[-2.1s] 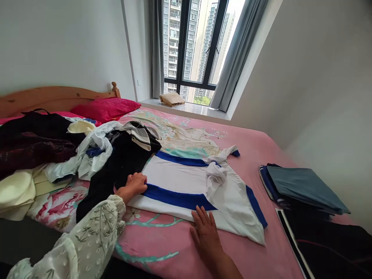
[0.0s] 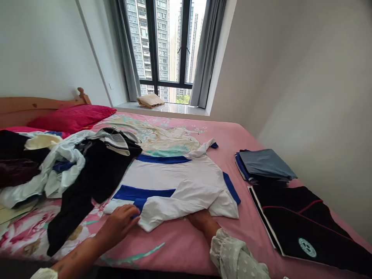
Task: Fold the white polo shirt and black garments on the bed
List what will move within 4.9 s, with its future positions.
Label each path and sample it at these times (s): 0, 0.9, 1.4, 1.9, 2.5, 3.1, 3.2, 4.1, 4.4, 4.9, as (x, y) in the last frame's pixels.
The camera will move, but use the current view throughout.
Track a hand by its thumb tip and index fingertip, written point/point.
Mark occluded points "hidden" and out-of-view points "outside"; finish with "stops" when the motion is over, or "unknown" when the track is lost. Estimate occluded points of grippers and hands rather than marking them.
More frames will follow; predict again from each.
left hand: (138, 218)/(140, 217) (123, 207)/(132, 211) (112, 213)/(127, 201) (124, 202)/(131, 193) (133, 204)/(139, 199) (133, 201)/(138, 196) (132, 201)/(138, 195) (126, 204)/(135, 197) (127, 198)/(134, 196) (152, 224)/(157, 206)
right hand: (189, 214)/(182, 207) (186, 214)/(180, 207) (183, 210)/(178, 204) (197, 201)/(196, 191) (203, 203)/(204, 191) (225, 204)/(216, 199) (212, 215)/(206, 204) (214, 200)/(208, 196) (216, 195)/(212, 193) (180, 219)/(178, 203)

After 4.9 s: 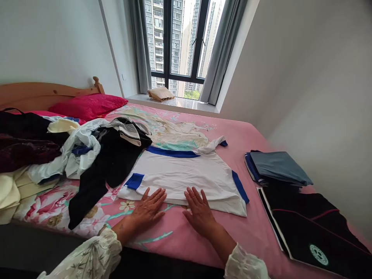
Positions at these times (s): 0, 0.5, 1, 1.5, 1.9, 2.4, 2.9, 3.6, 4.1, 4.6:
white polo shirt with blue trim: (185, 178) (185, 179) (182, 178) (184, 176) (184, 176) (187, 178) (192, 209) (192, 208) (185, 206) (187, 200)
left hand: (161, 211)/(167, 195) (166, 219)/(173, 200) (155, 194)/(154, 181) (168, 186)/(168, 176) (136, 201)/(149, 189) (128, 193)/(142, 185) (113, 230)/(132, 217) (151, 229)/(153, 211) (154, 208)/(155, 193) (163, 182)/(168, 179)
right hand: (188, 209)/(187, 194) (181, 217)/(183, 197) (199, 200)/(205, 187) (191, 188)/(193, 177) (242, 217)/(227, 197) (240, 205)/(224, 196) (267, 267)/(243, 244) (211, 241)/(212, 222) (201, 212)/(204, 198) (199, 192)/(194, 187)

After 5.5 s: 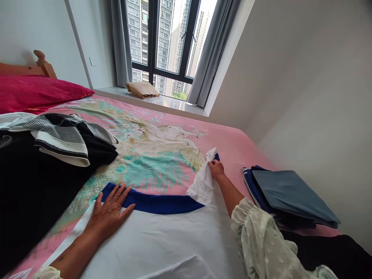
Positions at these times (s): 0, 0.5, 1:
white polo shirt with blue trim: (163, 244) (168, 244) (166, 261)
right hand: (209, 160)/(210, 163) (226, 181)/(227, 176) (271, 186)/(265, 183)

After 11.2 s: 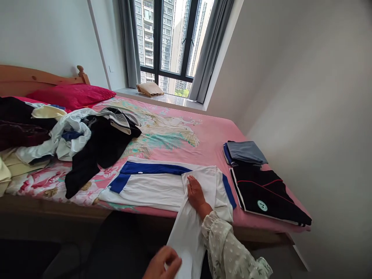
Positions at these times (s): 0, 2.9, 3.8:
white polo shirt with blue trim: (171, 190) (176, 195) (175, 202)
right hand: (189, 186)/(187, 178) outside/(197, 265) outside

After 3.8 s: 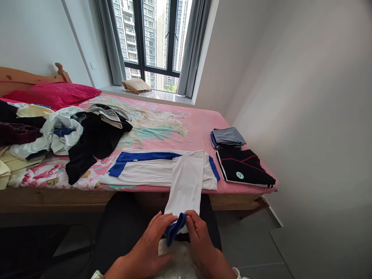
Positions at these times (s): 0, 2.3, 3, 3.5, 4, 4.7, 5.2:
white polo shirt with blue trim: (166, 172) (164, 167) (163, 167) (164, 169) (161, 170) (153, 171) (158, 166)
left hand: (167, 249)/(178, 219) (133, 150)/(130, 154) (130, 152)/(127, 155) (126, 151)/(125, 154) (143, 160)/(141, 154) (169, 168)/(173, 158) (177, 163)/(180, 161)
right hand: (188, 219)/(182, 223) (196, 156)/(194, 155) (182, 156)/(183, 150) (171, 171)/(168, 168) (168, 159)/(170, 154) (201, 154)/(200, 154) (189, 165)/(186, 158)

